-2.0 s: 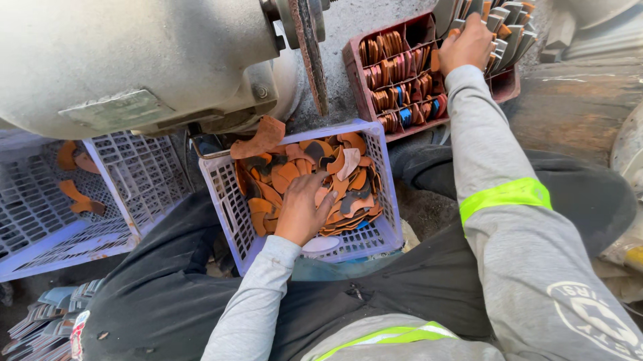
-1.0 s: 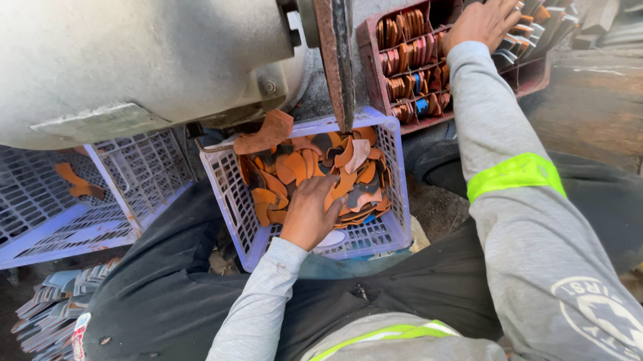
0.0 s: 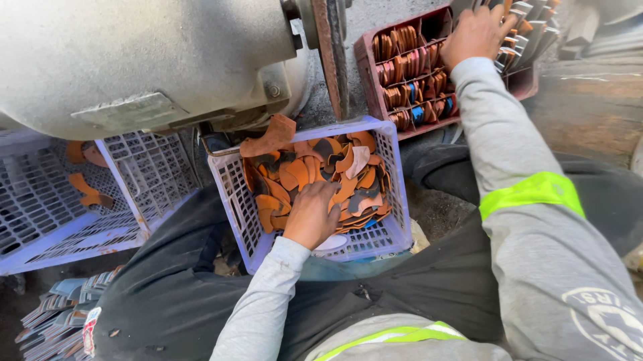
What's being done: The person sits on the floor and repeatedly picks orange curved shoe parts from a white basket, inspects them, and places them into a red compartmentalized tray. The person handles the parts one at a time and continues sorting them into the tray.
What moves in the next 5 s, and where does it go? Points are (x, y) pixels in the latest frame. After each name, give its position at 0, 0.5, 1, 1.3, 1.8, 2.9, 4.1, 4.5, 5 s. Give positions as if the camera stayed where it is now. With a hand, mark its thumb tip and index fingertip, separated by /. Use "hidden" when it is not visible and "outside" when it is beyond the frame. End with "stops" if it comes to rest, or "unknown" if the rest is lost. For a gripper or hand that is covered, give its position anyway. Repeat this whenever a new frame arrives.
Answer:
left hand: (338, 208)/(337, 187) (335, 206)/(330, 187) (341, 197)/(340, 181) (381, 143)/(382, 135) (431, 21)/(424, 25) (416, 53)/(409, 54) (413, 56)/(409, 52) (420, 51)/(412, 45) (423, 47)/(413, 45)
right hand: (453, 31)/(466, 18) (460, 97)/(466, 83) (370, 222)/(368, 204) (398, 232)/(392, 208) (424, 214)/(410, 189) (420, 214)/(404, 189) (428, 206)/(411, 180) (421, 218)/(411, 177) (422, 222)/(413, 177)

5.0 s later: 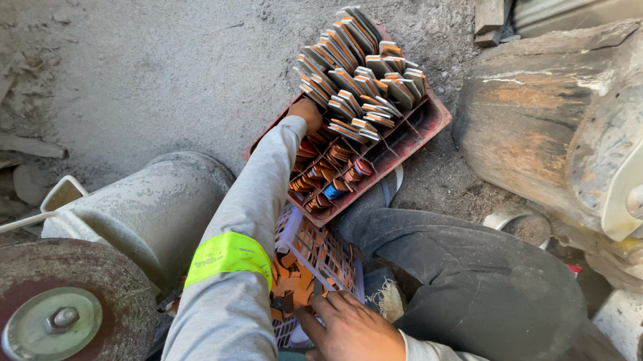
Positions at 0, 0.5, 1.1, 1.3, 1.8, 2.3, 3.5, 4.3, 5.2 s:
small stack of orange curved shoe parts: hidden hidden hidden hidden hidden hidden hidden (243, 334) (221, 343)
left hand: (319, 113)/(312, 112) (310, 116)/(313, 100) (315, 118)/(313, 111) (310, 114)/(311, 107) (311, 202)/(315, 194) (259, 334)/(258, 324) (261, 290)/(257, 289) (234, 340)/(243, 323) (201, 334)/(205, 312)
right hand: outside/(301, 310) outside/(301, 313) (319, 348)/(302, 313) (320, 347)/(301, 311) outside/(315, 346) (312, 308)/(320, 291) (277, 279)/(286, 261) (239, 345)/(237, 326) outside/(226, 348)

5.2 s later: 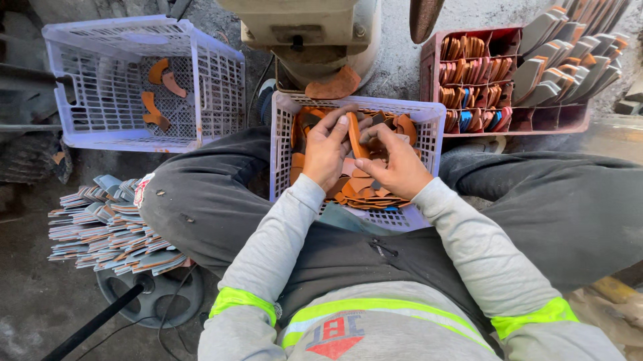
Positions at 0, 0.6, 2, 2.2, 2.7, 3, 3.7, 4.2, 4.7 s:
small stack of orange curved shoe parts: (356, 136) (355, 130) (392, 136) (393, 135) (520, 85) (528, 89) (514, 93) (528, 78) (505, 41)
left hand: (345, 117)/(355, 107) (339, 110)/(351, 98) (385, 156)/(392, 116) (387, 153)/(392, 114) (395, 147)/(391, 111) (396, 155)/(394, 125) (397, 159)/(396, 133) (398, 159)/(396, 135) (394, 161)/(393, 139)
right hand: (359, 163)/(364, 141) (357, 161)/(364, 139) (382, 134)/(395, 136) (384, 133)/(397, 136) (540, 81)/(551, 79) (538, 83)/(557, 77) (518, 88)/(534, 80) (531, 78)/(546, 69) (512, 32)/(528, 21)

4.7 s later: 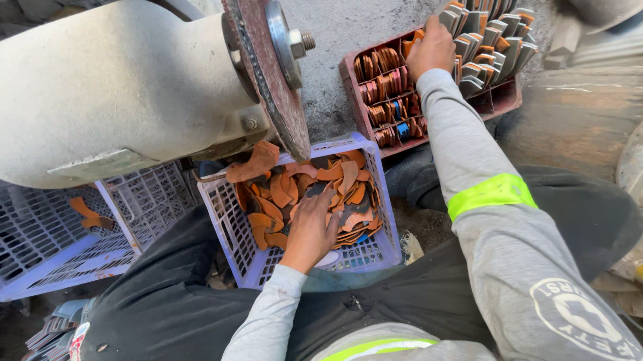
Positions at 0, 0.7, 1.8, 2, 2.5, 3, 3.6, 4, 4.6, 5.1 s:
bunch of orange curved shoe parts: hidden hidden hidden hidden (302, 196) (309, 190) (302, 202) (279, 206) (288, 195) (307, 196)
left hand: (339, 213)/(331, 190) (341, 222)/(334, 197) (296, 184)/(272, 169) (283, 183)/(273, 176) (292, 205)/(297, 200) (253, 213)/(263, 208) (281, 199)/(293, 191) (262, 195)/(262, 169) (252, 188)/(251, 172) (293, 180)/(277, 170)
right hand: (416, 34)/(427, 21) (409, 40)/(405, 32) (341, 207)/(339, 186) (339, 195)/(336, 174) (302, 226)/(304, 189) (320, 193)/(307, 191) (311, 213)/(312, 198) (295, 227)/(279, 204) (309, 221)/(302, 193) (322, 219)/(313, 186)

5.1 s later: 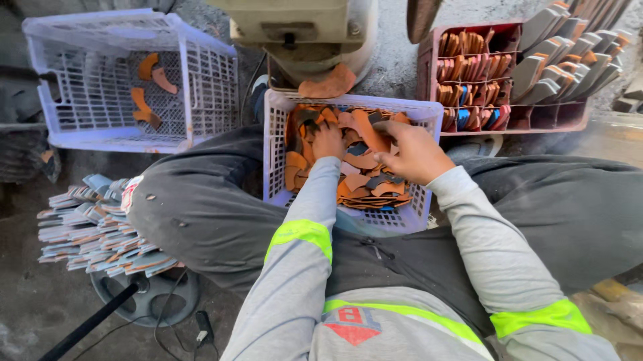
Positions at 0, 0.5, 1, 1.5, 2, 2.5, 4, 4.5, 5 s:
bunch of orange curved shoe parts: (369, 131) (376, 128) (372, 128) (381, 146) (377, 146) (380, 145) (352, 131) (347, 128) (348, 126)
left hand: (342, 134)/(332, 120) (347, 154)/(350, 131) (353, 161)/(356, 135) (296, 157)/(291, 155) (307, 159)/(297, 152) (326, 166)/(303, 155) (331, 115)/(342, 112) (328, 106)/(335, 95) (332, 105)/(342, 89)
right hand: (376, 157)/(377, 125) (381, 151)/(387, 123) (378, 154)/(376, 130) (390, 167)/(396, 140) (388, 167)/(392, 145) (393, 165)/(396, 143) (369, 130)/(360, 124) (365, 141)/(349, 122) (356, 159)/(356, 123)

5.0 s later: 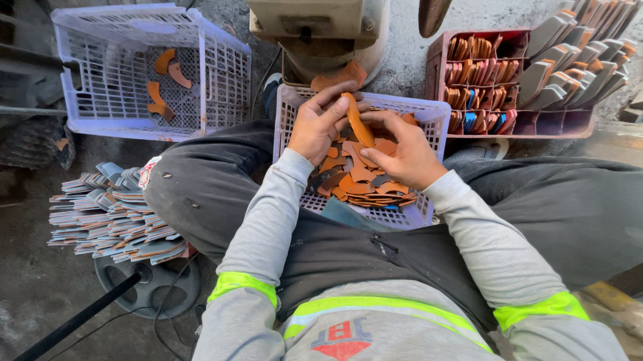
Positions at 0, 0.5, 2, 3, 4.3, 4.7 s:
left hand: (343, 99)/(353, 85) (336, 101)/(345, 74) (337, 113)/(351, 87) (338, 108)/(336, 91) (341, 105)/(340, 95) (350, 113)/(348, 104)
right hand: (364, 153)/(366, 118) (367, 149)/(374, 112) (362, 155)/(361, 136) (371, 128)/(368, 126) (398, 106)/(386, 105) (365, 146)/(365, 123)

